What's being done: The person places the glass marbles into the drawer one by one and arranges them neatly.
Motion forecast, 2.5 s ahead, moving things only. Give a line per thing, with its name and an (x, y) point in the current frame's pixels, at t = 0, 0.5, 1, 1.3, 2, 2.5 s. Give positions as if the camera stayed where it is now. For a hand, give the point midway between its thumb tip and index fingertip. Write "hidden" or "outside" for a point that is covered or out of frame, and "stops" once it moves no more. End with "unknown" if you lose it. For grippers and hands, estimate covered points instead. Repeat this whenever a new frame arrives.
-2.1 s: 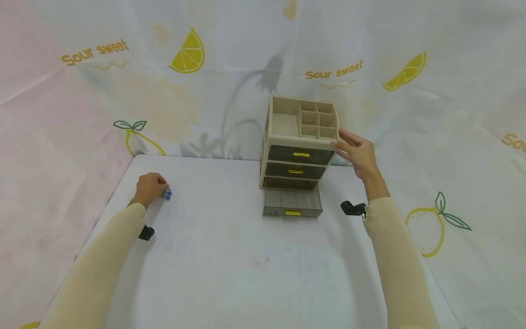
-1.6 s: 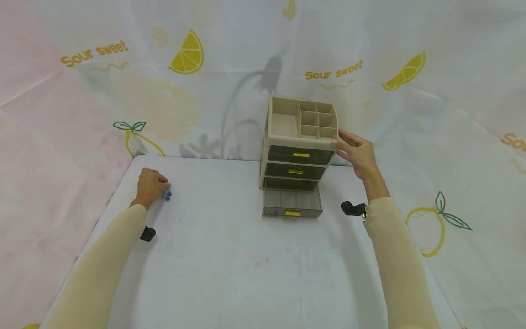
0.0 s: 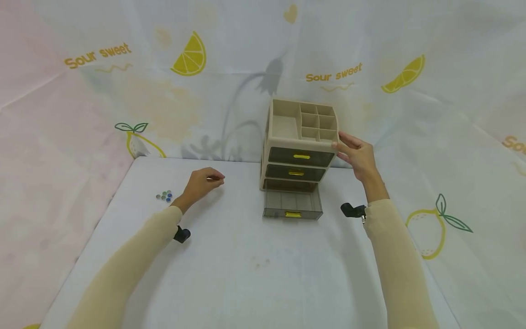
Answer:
glass marble: (223, 180) (249, 179) (273, 183) (282, 188) (288, 200) hidden
left hand: (218, 180) (245, 181) (267, 184) (277, 188) (284, 201) unknown

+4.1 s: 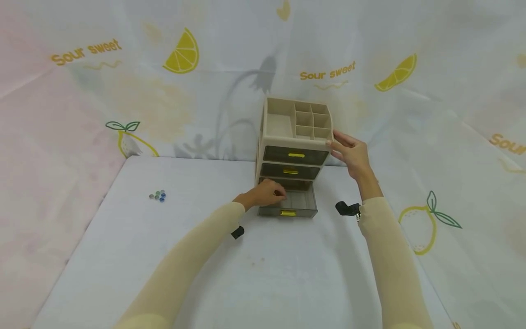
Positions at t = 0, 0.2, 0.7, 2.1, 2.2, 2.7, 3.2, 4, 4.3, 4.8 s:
clear glass marble: (151, 196) (151, 196) (151, 196) (151, 196) (151, 196) (151, 196) (152, 196) (157, 191) (171, 188) (200, 184)
left hand: (280, 199) (274, 190) (250, 182) (145, 186) (145, 190) (147, 197) (145, 196) (150, 192) (165, 188) (195, 184)

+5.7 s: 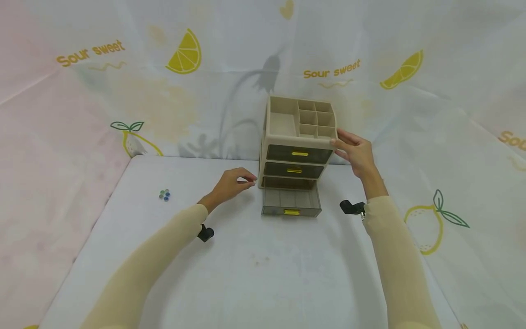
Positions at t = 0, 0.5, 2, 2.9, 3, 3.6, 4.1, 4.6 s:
clear glass marble: (255, 182) (276, 189) hidden hidden hidden hidden hidden hidden
left hand: (250, 182) (271, 190) (279, 209) (279, 196) (277, 192) (231, 178) (189, 179) (162, 184)

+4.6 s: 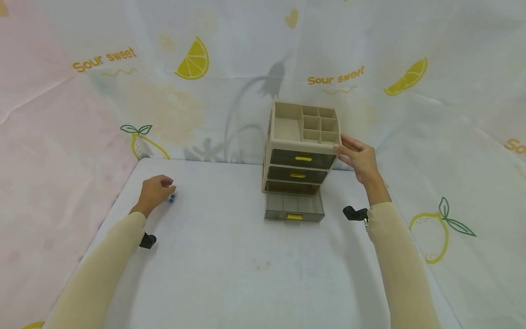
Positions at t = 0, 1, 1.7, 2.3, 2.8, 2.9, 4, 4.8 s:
pale blue glass marble: hidden (172, 193) (172, 192) (181, 187) (202, 183) (210, 181) (269, 190) (289, 200)
left hand: (168, 185) (166, 191) (166, 190) (176, 188) (197, 183) (206, 180) (264, 191) (285, 202)

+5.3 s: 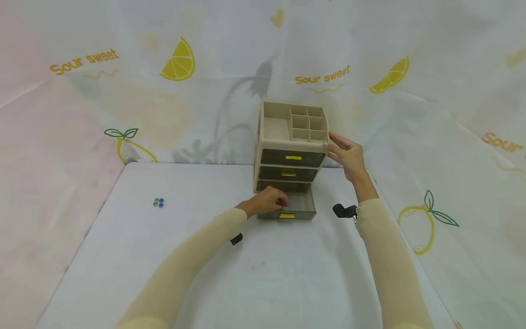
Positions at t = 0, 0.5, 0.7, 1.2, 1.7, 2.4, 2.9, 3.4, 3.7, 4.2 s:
left hand: (282, 208) (279, 212) (279, 213) (280, 212) (279, 194) (231, 184) (181, 181) (152, 190) (145, 196) (148, 199)

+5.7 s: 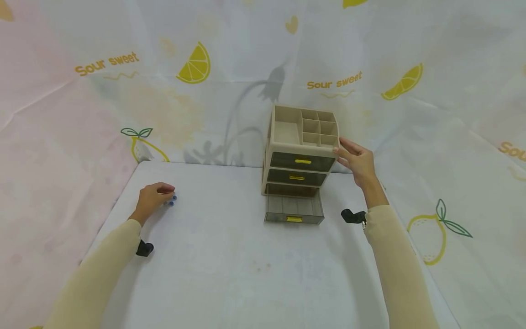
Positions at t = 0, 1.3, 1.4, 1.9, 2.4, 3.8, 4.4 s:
green glass marble: (173, 192) (240, 184) (245, 185) (271, 192) (283, 201) (296, 212) hidden
left hand: (168, 192) (235, 185) (241, 186) (266, 193) (279, 203) (293, 214) (293, 215)

